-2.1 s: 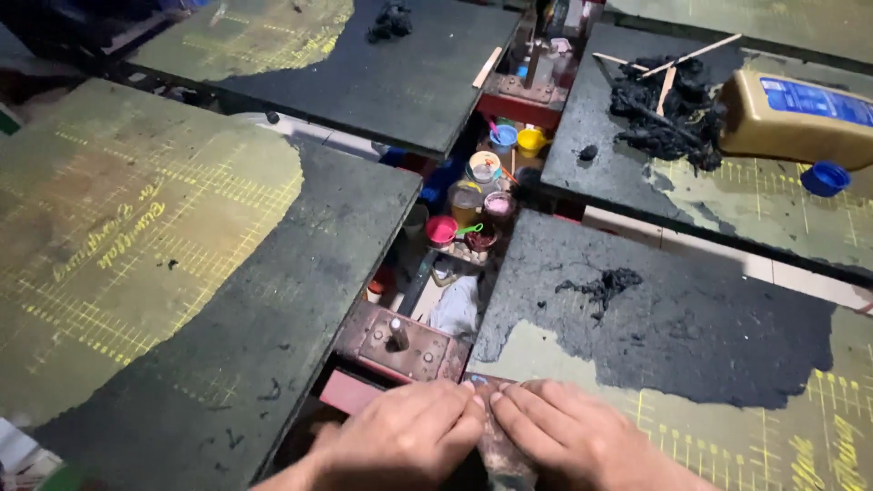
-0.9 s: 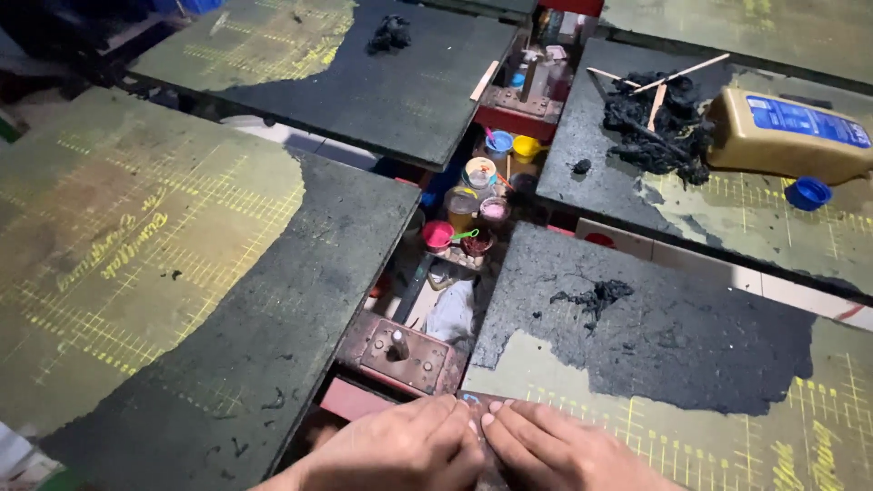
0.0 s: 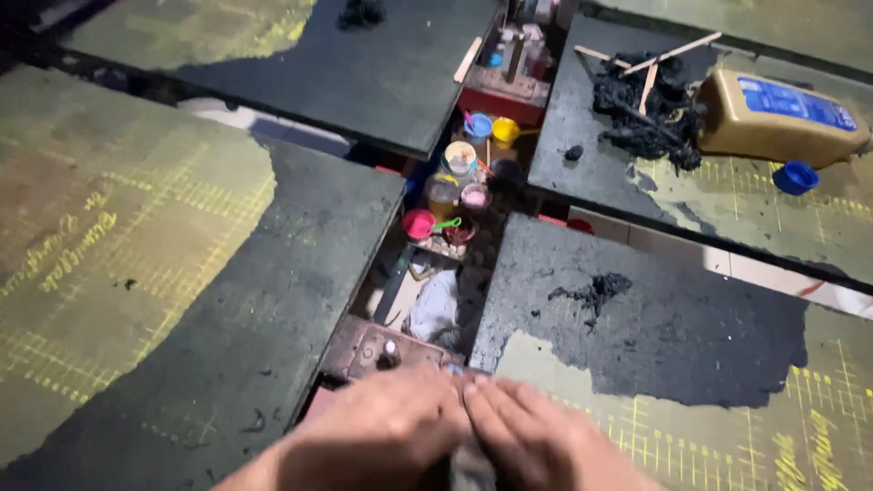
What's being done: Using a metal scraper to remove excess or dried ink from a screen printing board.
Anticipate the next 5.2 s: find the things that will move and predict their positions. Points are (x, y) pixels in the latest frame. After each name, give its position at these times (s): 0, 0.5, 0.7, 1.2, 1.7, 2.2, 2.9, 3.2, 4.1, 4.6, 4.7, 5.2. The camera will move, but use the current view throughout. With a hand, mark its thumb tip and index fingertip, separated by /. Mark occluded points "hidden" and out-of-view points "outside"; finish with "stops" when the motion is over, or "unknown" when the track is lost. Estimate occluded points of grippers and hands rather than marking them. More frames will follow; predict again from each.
rusty metal scraper: (471, 453) (475, 448) (476, 450) (507, 464) (514, 447) (517, 436) (552, 425) (548, 428) (506, 436) (517, 437) (500, 439) (516, 438)
left hand: (451, 428)/(453, 414) (450, 399)/(454, 399) (447, 403)/(451, 406) (488, 460)/(491, 442) (491, 431)/(495, 415) (503, 412)/(509, 402) (513, 432)/(512, 409) (509, 427)/(508, 407) (457, 401)/(467, 343) stops
right hand: (495, 448)/(467, 391) (477, 445)/(471, 397) (485, 451)/(474, 395) (550, 487)/(512, 435) (541, 443)/(518, 405) (539, 447)/(517, 399) (561, 445)/(526, 387) (561, 451)/(526, 386) (539, 438)/(516, 405) (526, 429)/(508, 397) (526, 435)/(503, 411) (524, 430)/(507, 395)

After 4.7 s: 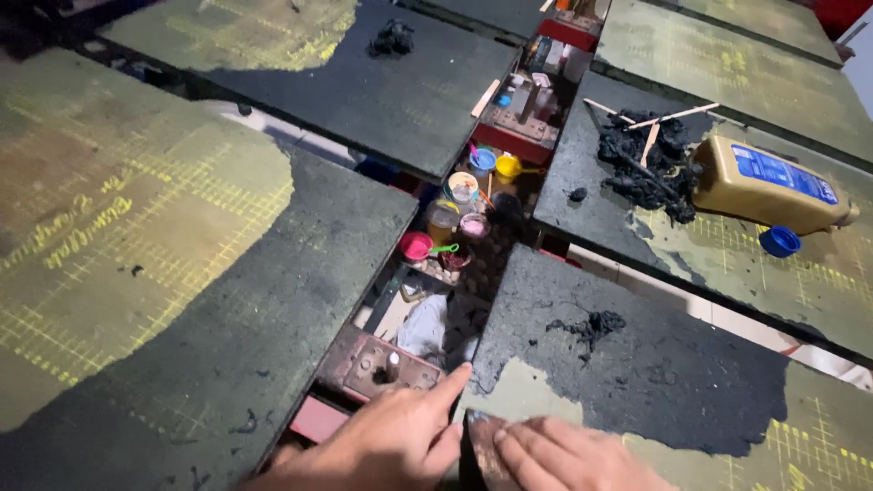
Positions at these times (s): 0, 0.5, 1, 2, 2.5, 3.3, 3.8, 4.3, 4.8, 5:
rusty metal scraper: (495, 468) (514, 467) (512, 479) (516, 460) (514, 489) (508, 463) (514, 468) (517, 469) outside outside
left hand: (455, 431)/(465, 365) (456, 431)/(471, 368) (460, 410)/(489, 378) (439, 415)/(490, 338) (436, 405)/(484, 348) (436, 414)/(478, 334) (445, 422)/(484, 329) (441, 420)/(483, 327) (448, 417)/(479, 320) (441, 427)/(480, 319)
right hand: (521, 466)/(501, 440) (523, 459)/(507, 423) (521, 472)/(497, 429) (509, 463)/(500, 425) (525, 483)/(497, 446) (523, 449)/(499, 416) (527, 450)/(495, 417) (531, 452)/(503, 416) (487, 486)/(483, 453) outside/(477, 453)

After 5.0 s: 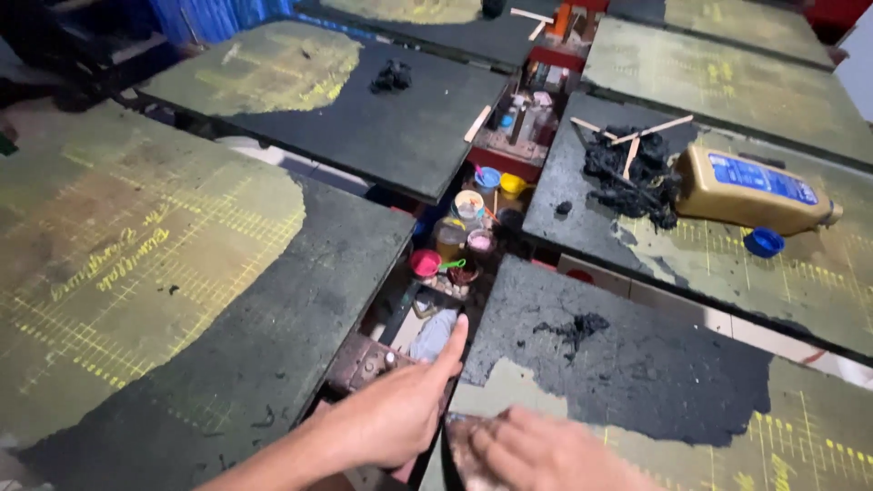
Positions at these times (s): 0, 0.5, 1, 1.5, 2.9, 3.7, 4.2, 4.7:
rusty metal scraper: (476, 471) (488, 444) (571, 431) (480, 457) (476, 450) (468, 462) (491, 447) (509, 450)
right hand: (479, 473)/(467, 435) (494, 427)/(470, 393) (547, 415)/(525, 381) (500, 440)/(478, 411) (494, 442)/(474, 408) (495, 454)/(476, 432) (506, 431)/(482, 398) (523, 446)/(498, 403)

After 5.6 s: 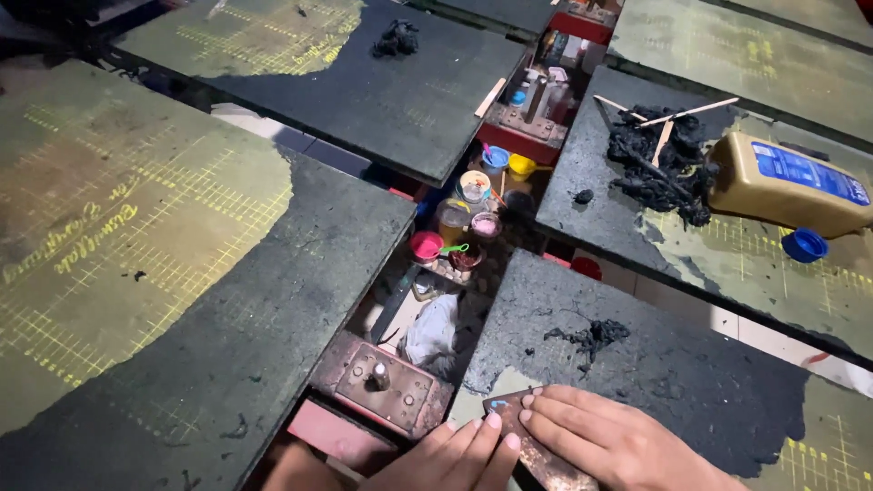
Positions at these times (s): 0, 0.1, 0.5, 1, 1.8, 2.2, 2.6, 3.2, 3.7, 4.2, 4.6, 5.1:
rusty metal scraper: (551, 462) (553, 463) (553, 461) (558, 463) (521, 459) (506, 463) (504, 467) (487, 468) (481, 465) (504, 470) (498, 470) (495, 461)
left hand: (501, 473)/(510, 440) (502, 477)/(512, 437) (497, 473)/(508, 435) (500, 484)/(512, 445) (456, 477)/(482, 431) (455, 475)/(475, 430) (446, 472)/(473, 431) (444, 464)/(460, 432) (439, 460)/(456, 422) (436, 467)/(459, 418) (437, 453)/(458, 419) (430, 453)/(461, 404)
right hand: (560, 475)/(522, 422) (568, 481)/(520, 419) (558, 467)/(518, 415) (567, 482)/(527, 414) (521, 468)/(509, 419) (515, 471)/(500, 426) (515, 479)/(495, 436) (492, 474)/(469, 442) (491, 462)/(480, 435) (500, 476)/(485, 423) (493, 479)/(481, 428) (502, 459)/(489, 415)

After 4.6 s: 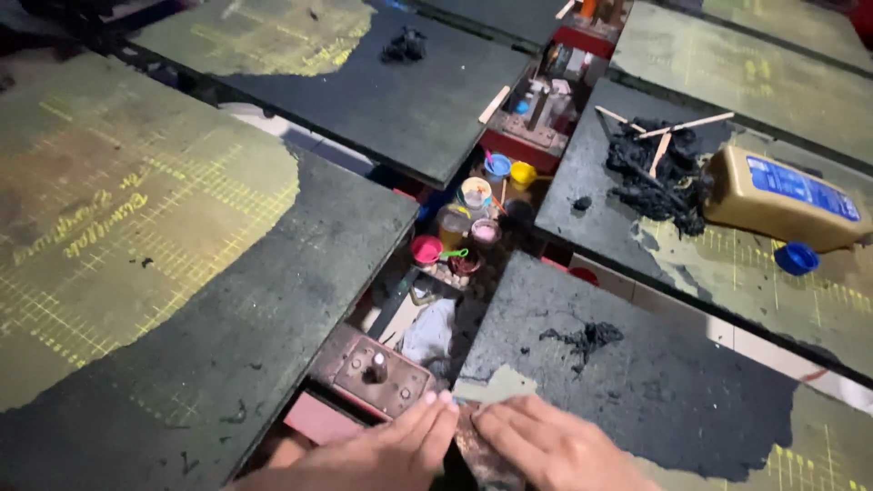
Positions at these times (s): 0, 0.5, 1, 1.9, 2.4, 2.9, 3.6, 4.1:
rusty metal scraper: (488, 461) (486, 453) (491, 474) (568, 478) (584, 480) (596, 450) (569, 468) (572, 469)
left hand: (429, 443)/(452, 411) (422, 443)/(455, 396) outside/(460, 422) (475, 487)/(483, 388) (433, 384)/(432, 385) (448, 372)/(435, 365) (468, 389)/(452, 378) (454, 387)/(436, 377)
right hand: (483, 469)/(474, 420) (493, 450)/(482, 408) outside/(471, 420) (584, 479)/(542, 426) outside outside/(630, 448) outside/(611, 463) outside/(608, 457)

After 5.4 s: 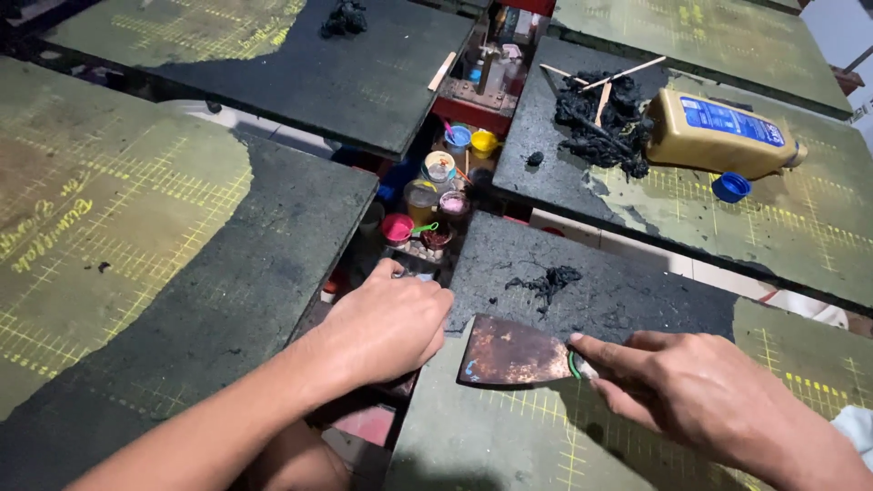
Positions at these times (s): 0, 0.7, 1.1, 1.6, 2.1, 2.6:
left hand: (436, 322)/(428, 320) (437, 328)/(429, 322) (429, 342)/(441, 325) (428, 347)/(453, 316) (426, 346)/(443, 326) (426, 345)/(438, 329)
right hand: (595, 387)/(570, 337) (600, 374)/(572, 343) (591, 392)/(573, 345) (581, 390)/(575, 354) (591, 380)/(576, 345) (591, 382)/(584, 357)

